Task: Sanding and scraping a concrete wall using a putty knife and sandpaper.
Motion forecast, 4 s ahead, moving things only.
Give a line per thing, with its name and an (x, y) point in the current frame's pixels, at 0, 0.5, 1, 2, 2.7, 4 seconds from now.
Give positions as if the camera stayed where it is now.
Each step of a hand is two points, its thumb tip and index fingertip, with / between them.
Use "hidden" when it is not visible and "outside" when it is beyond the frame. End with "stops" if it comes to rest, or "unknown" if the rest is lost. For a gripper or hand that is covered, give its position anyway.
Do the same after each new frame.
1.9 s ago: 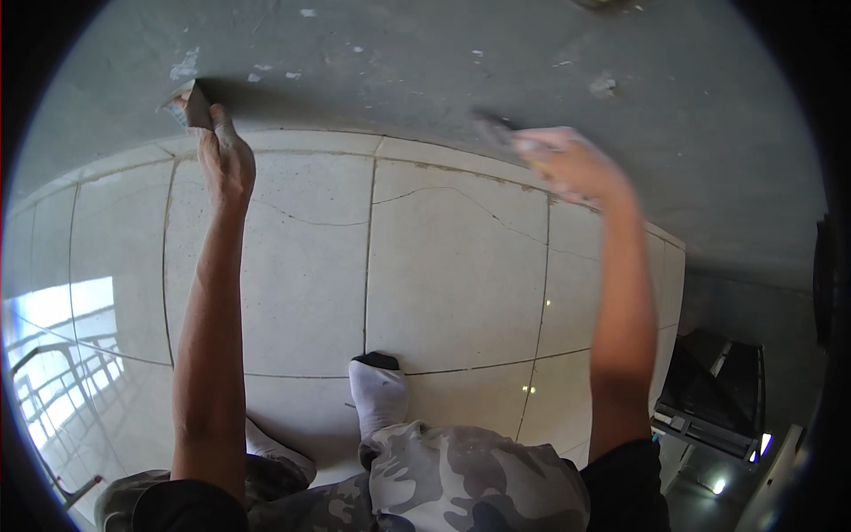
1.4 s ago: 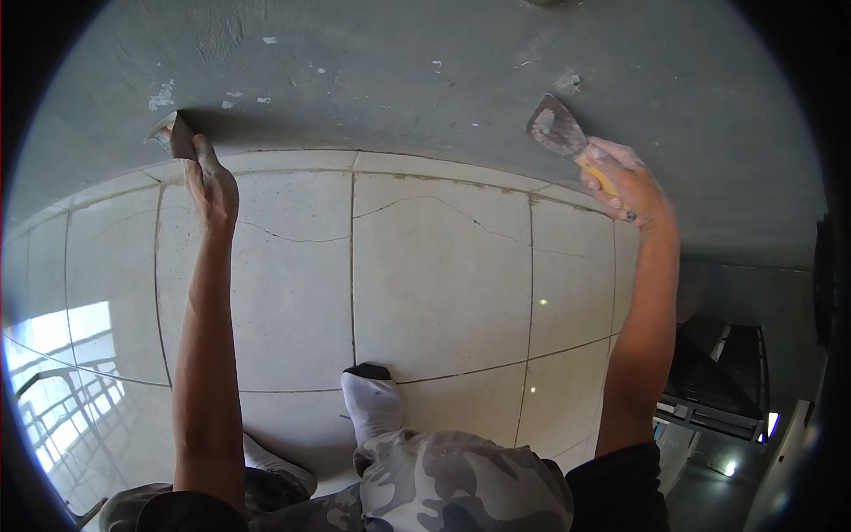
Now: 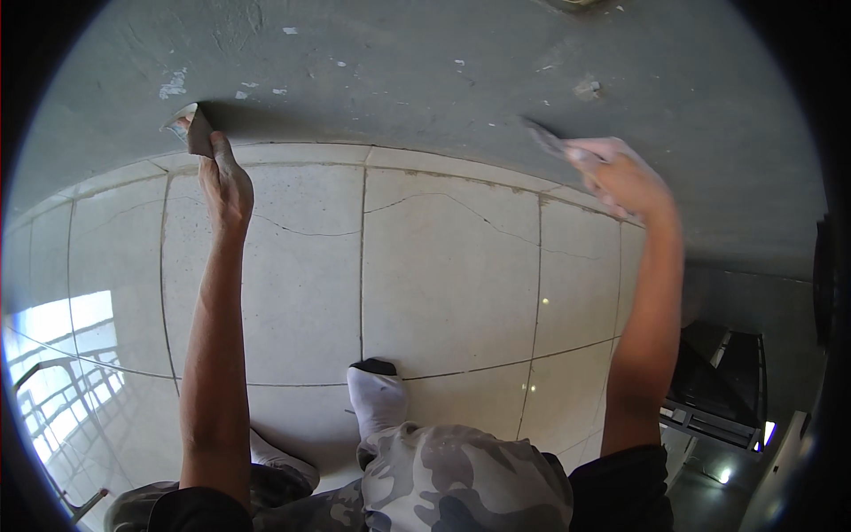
yellow-handled putty knife: (556, 145) (477, 151) (506, 124) (598, 131) (622, 133) (565, 134)
folded sandpaper sheet: (194, 129) (196, 131) (204, 134) (132, 112) (141, 112) (147, 124)
left hand: (213, 134)/(189, 116) (219, 134)/(196, 126) (220, 137)/(189, 121) (147, 103)/(159, 97) (157, 114)/(168, 108) (143, 129)/(163, 121)
right hand: (575, 152)/(567, 152) (491, 162)/(487, 152) (524, 135)/(521, 155) (570, 139)/(610, 137) (592, 144)/(637, 136) (527, 141)/(570, 130)

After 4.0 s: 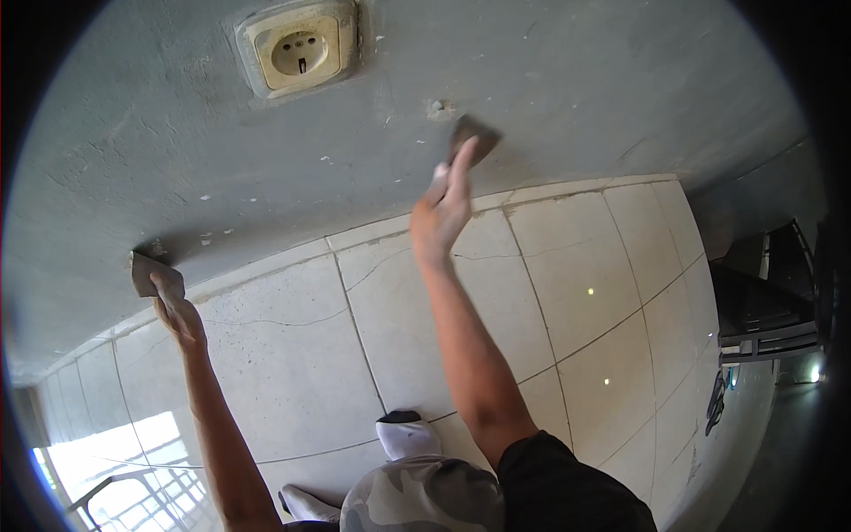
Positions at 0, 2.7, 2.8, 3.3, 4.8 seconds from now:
yellow-handled putty knife: (467, 149) (263, 241) (217, 259) (137, 315) (140, 312)
folded sandpaper sheet: (152, 274) (134, 351) (140, 333) (145, 347) (152, 346)
left hand: (149, 280)/(163, 267) (136, 352)/(151, 345) (139, 326)/(153, 318) (136, 352)/(156, 339) (145, 349)/(167, 340)
right hand: (439, 174)/(469, 143) (261, 239)/(274, 239) (218, 264)/(233, 254) (141, 320)/(153, 323) (144, 316)/(153, 319)

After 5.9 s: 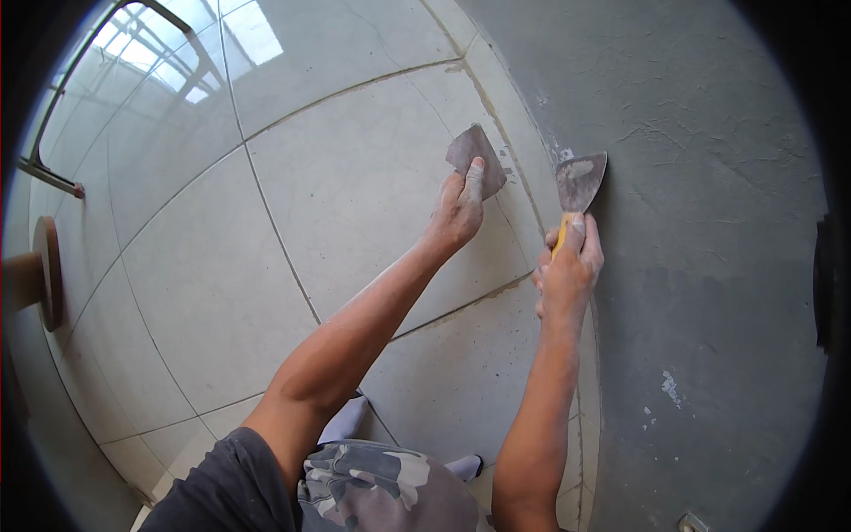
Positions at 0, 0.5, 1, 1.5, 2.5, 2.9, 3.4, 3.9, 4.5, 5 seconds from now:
yellow-handled putty knife: (576, 199) (555, 135) (533, 103) (591, 261) (596, 272) (587, 234) (566, 168) (565, 168) (527, 120) (582, 266)
folded sandpaper sheet: (476, 160) (467, 155) (471, 157) (505, 100) (519, 69) (512, 105) (515, 147) (508, 145) (487, 153) (536, 126)
left hand: (477, 154)/(479, 184) (467, 156)/(471, 182) (470, 153)/(475, 183) (528, 137)/(518, 112) (546, 81)/(525, 65) (512, 100)/(529, 108) (513, 138)/(529, 154) (501, 135)/(524, 144) (483, 145)/(511, 147) (548, 148)/(542, 143)
right hand: (578, 218)/(556, 220) (560, 167)/(540, 175) (535, 120)/(531, 123) (589, 283)/(572, 287) (596, 292)/(575, 292) (587, 250)/(569, 246) (568, 188)/(550, 196) (565, 187)/(552, 193) (531, 142)/(525, 141) (575, 282)/(560, 290)

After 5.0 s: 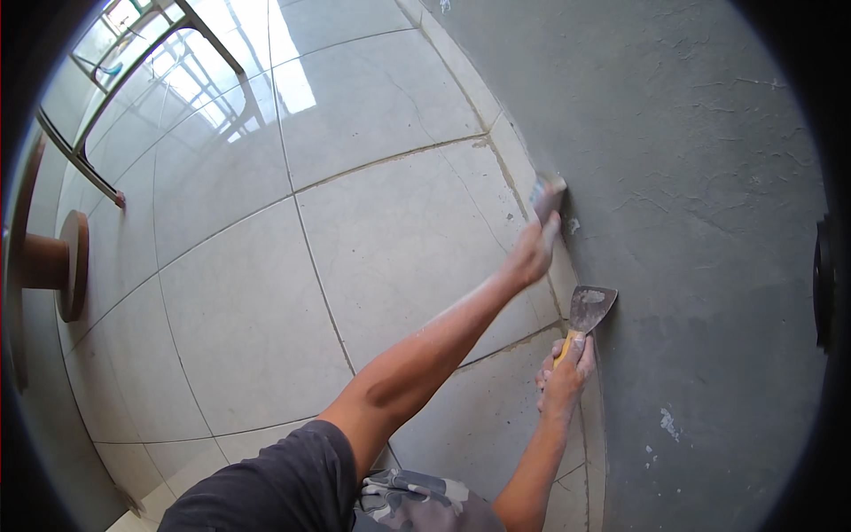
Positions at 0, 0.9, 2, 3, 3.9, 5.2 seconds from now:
yellow-handled putty knife: (584, 322) (579, 366) (767, 136) (563, 481) (676, 463) (794, 422)
folded sandpaper sheet: (547, 197) (585, 286) (602, 221) (695, 309) (635, 254) (750, 102)
left hand: (557, 217)/(552, 212) (593, 315)/(590, 288) (608, 254)/(599, 256) (668, 343)/(705, 313) (634, 291)/(651, 243) (784, 160)/(765, 86)
right hand: (578, 336)/(564, 343) (571, 379)/(562, 378) (775, 174)/(754, 170) (557, 494)/(563, 481) (673, 482)/(656, 480) (780, 446)/(767, 436)

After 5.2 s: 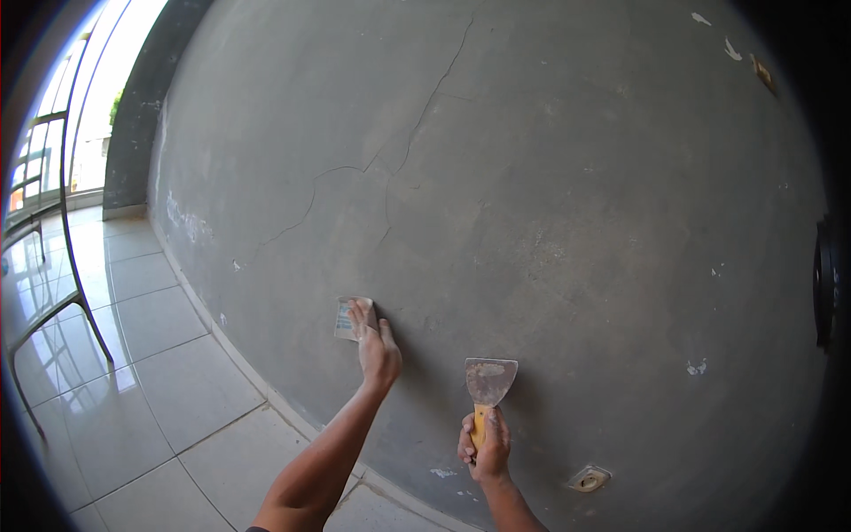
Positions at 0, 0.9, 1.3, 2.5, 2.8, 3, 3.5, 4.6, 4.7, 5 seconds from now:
yellow-handled putty knife: (487, 396) (610, 281) (528, 84) (658, 77) (657, 439) hidden outside hidden hidden hidden
folded sandpaper sheet: (354, 318) (394, 293) (431, 175) (541, 39) (399, 284) (340, 332) (227, 427) hidden hidden hidden
left hand: (386, 323)/(361, 299) (426, 321)/(409, 282) (470, 195)/(446, 161) (572, 68)/(557, 38) (444, 293)/(468, 258) (409, 334)/(428, 299) (274, 413)/(272, 395) unknown
right hand: (491, 411)/(476, 419) (621, 313)/(616, 274) (560, 94)/(535, 80) (665, 102)/(660, 73) (663, 471)/(668, 442) unknown

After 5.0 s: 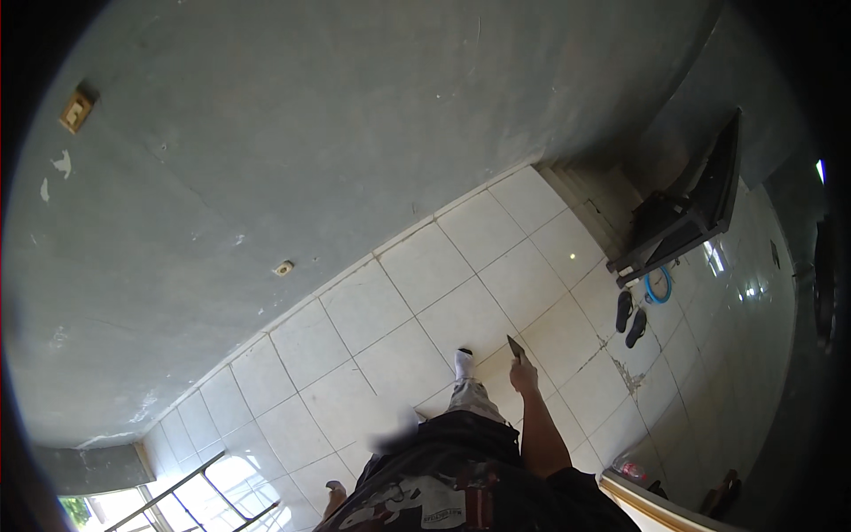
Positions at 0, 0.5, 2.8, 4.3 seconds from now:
yellow-handled putty knife: (516, 350) (528, 327) (559, 208) (476, 196)
folded sandpaper sheet: (332, 485) (311, 362) (304, 341) (414, 391)
left hand: (322, 468)/(322, 470) (324, 366)/(324, 371) (308, 338)/(334, 350) (421, 390)/(430, 395)
right hand: (516, 358)/(519, 353) (533, 318)/(532, 313) (557, 200)/(555, 208) (481, 197)/(481, 204)

